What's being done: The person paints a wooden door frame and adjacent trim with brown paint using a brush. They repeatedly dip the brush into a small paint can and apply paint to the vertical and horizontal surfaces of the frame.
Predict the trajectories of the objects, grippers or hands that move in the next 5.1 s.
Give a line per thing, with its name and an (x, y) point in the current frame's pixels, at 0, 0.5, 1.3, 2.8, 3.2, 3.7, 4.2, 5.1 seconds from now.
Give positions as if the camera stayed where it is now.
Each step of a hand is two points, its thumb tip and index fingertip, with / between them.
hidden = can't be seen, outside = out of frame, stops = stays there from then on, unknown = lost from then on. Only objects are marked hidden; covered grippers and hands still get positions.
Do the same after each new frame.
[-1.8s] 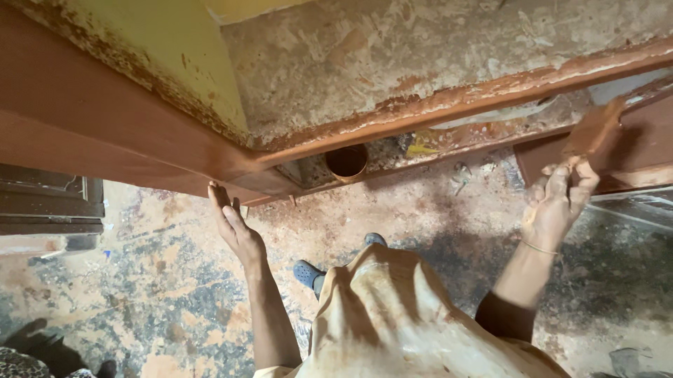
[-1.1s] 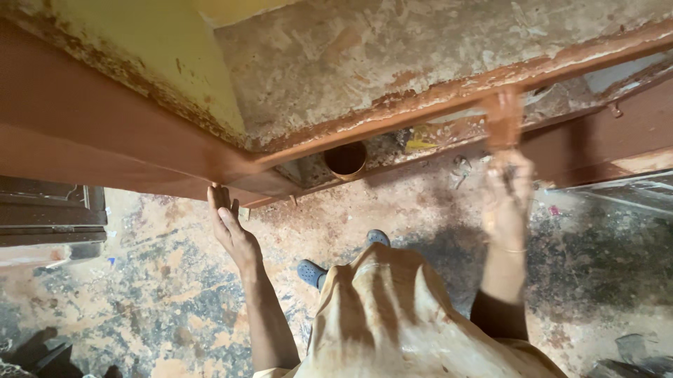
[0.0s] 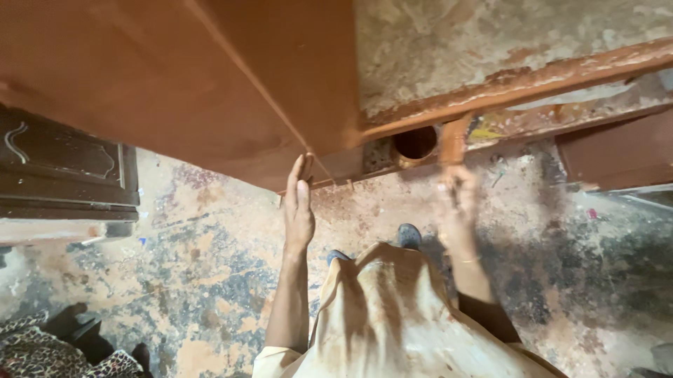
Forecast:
wide flat paintbrush with brown paint: (453, 153) (318, 190) (325, 201) (377, 192) (399, 126) (394, 186) (430, 165) (458, 143)
left hand: (303, 181)/(302, 157) (248, 200)/(240, 171) (277, 187)/(272, 158) (300, 171)/(301, 141) (302, 169)/(304, 138) (309, 169)/(309, 139) (320, 177)/(320, 145) (293, 163)/(285, 130)
right hand: (437, 180)/(445, 171) (330, 220)/(328, 213) (341, 237)/(338, 210) (377, 223)/(378, 195) (411, 207)/(422, 162) (397, 223)/(398, 197) (427, 205)/(434, 176) (469, 173)/(468, 168)

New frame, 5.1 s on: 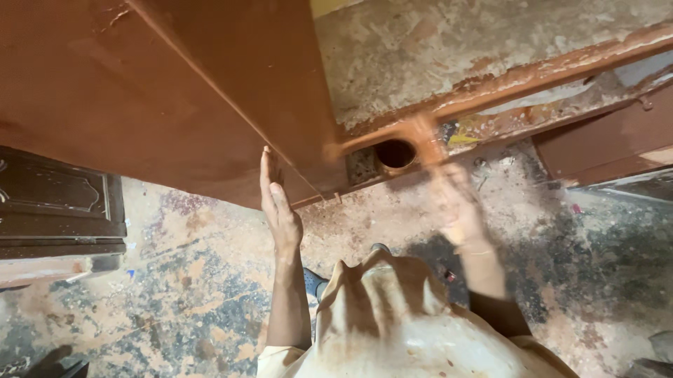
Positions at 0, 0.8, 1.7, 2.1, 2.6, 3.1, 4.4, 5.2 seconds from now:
wide flat paintbrush with brown paint: (431, 150) (464, 129) (521, 126) (394, 163) (516, 129) (317, 189) (486, 125) (594, 85)
left hand: (273, 182)/(263, 152) (287, 179)/(276, 150) (291, 178)/(279, 152) (294, 180)/(282, 154) (290, 179)/(279, 152) (255, 193)/(243, 165) (308, 183)/(286, 154) (450, 117)/(428, 87)
right hand: (445, 178)/(443, 174) (475, 157)/(471, 152) (513, 150)/(513, 147) (395, 204)/(400, 188) (506, 159)/(509, 157) (329, 230)/(333, 220) (483, 164)/(488, 153) (597, 119)/(599, 110)

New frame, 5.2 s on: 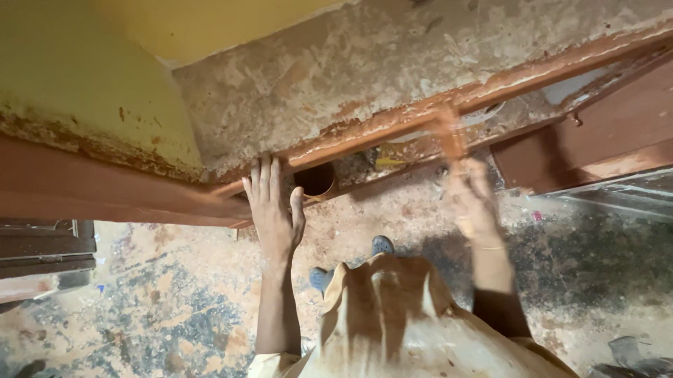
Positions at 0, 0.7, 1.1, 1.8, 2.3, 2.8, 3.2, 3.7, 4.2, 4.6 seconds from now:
wide flat paintbrush with brown paint: (453, 145) (416, 150) (409, 151) (485, 131) outside (545, 107) (645, 75) (572, 89) (523, 107) (530, 113)
left hand: (298, 186)/(274, 157) (305, 185)/(281, 155) (311, 182)/(284, 153) (423, 136)/(399, 103) (415, 124)/(393, 101) (412, 124)/(396, 105) (421, 121)/(400, 103) (417, 118)/(399, 99) (414, 121)/(395, 100) (408, 130)/(392, 105)
right hand: (457, 179)/(458, 170) (425, 187)/(424, 178) (410, 188)/(416, 174) (478, 170)/(490, 151) (657, 112)/(661, 105) (562, 131)/(557, 134) (630, 100)/(632, 97) (588, 120)/(579, 117) (522, 140)/(520, 136) (536, 148)/(536, 137)

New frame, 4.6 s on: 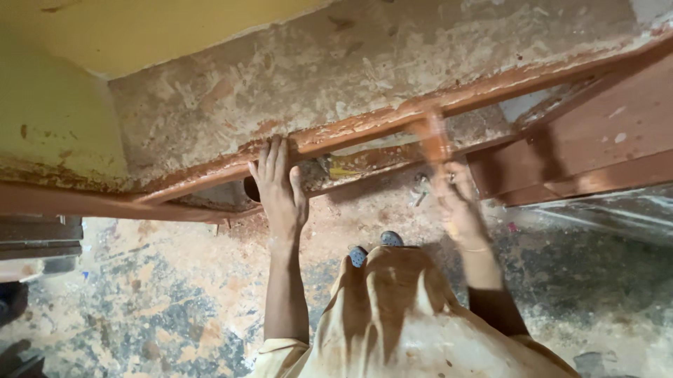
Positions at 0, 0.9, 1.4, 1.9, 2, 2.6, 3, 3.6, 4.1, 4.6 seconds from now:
wide flat paintbrush with brown paint: (437, 147) (518, 130) (432, 170) (650, 91) (577, 104) outside (569, 119) outside (629, 101) (645, 89)
left hand: (295, 166)/(283, 139) (298, 164)/(279, 135) (365, 142)/(338, 112) (444, 130)/(418, 106) (443, 127)/(421, 103) (447, 116)/(421, 97) (451, 113)/(426, 95) (457, 109)/(423, 89) (577, 93)/(556, 53) (590, 91)/(573, 53)
right hand: (443, 182)/(444, 171) (507, 163)/(515, 154) (451, 202)/(456, 185) (625, 125)/(631, 116) (567, 140)/(575, 125) outside (594, 152)/(594, 129) outside (626, 141)/(640, 111) (627, 126)/(652, 95)

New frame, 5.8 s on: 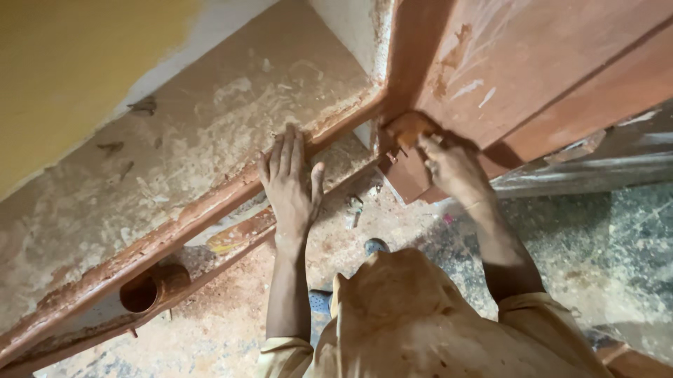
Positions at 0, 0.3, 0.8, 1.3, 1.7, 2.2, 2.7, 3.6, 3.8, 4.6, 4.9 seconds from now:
wide flat paintbrush with brown paint: (414, 133) (458, 57) (416, 138) (480, 48) (421, 154) (491, 62) (421, 136) (404, 144) (356, 159) (326, 198) (227, 234)
left hand: (320, 159)/(296, 128) (321, 159)/(298, 128) (322, 156)/(298, 126) (323, 156)/(298, 126) (327, 156)/(302, 126) (329, 160)/(303, 128) (333, 171)/(302, 132) (95, 293)/(73, 275) (102, 290)/(80, 270) (43, 313)/(8, 295) (70, 292)/(50, 270)
right hand: (439, 165)/(422, 134) (464, 115)/(471, 81) (432, 167)/(418, 145) (468, 105)/(479, 71) (427, 175)/(428, 155) (475, 108)/(486, 87) (422, 161)/(422, 159) (404, 179)/(413, 161) (352, 194)/(363, 183) (325, 234)/(329, 222) (239, 283)/(236, 259)

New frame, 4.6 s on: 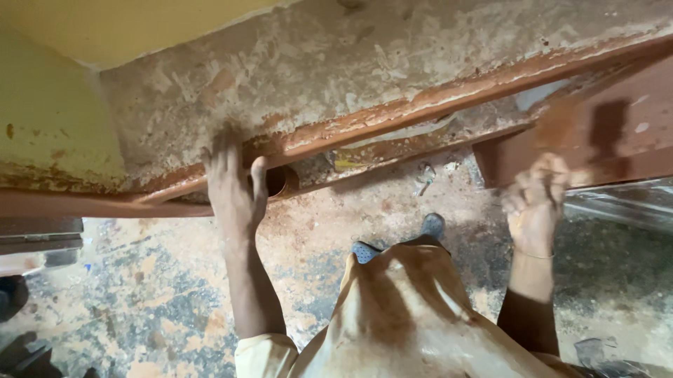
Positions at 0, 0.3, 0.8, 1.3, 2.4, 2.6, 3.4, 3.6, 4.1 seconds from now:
wide flat paintbrush with brown paint: (555, 136) (416, 145) (544, 108) (558, 101) (419, 156) (314, 223) (223, 248) (301, 191) (438, 156)
left hand: (261, 156)/(231, 127) (284, 146)/(262, 119) (287, 132)/(267, 120) (294, 119)/(272, 117) (327, 141)/(287, 120) (296, 169)/(270, 136) (193, 173)/(184, 199) (190, 177)/(189, 189) (203, 177)/(186, 158)
right hand: (533, 174)/(542, 162) (408, 197)/(419, 172) (554, 147)/(555, 130) (543, 138)/(545, 140) (406, 201)/(417, 184) (321, 243)/(316, 224) (245, 271)/(236, 265) (319, 231)/(316, 210) (421, 194)/(433, 179)

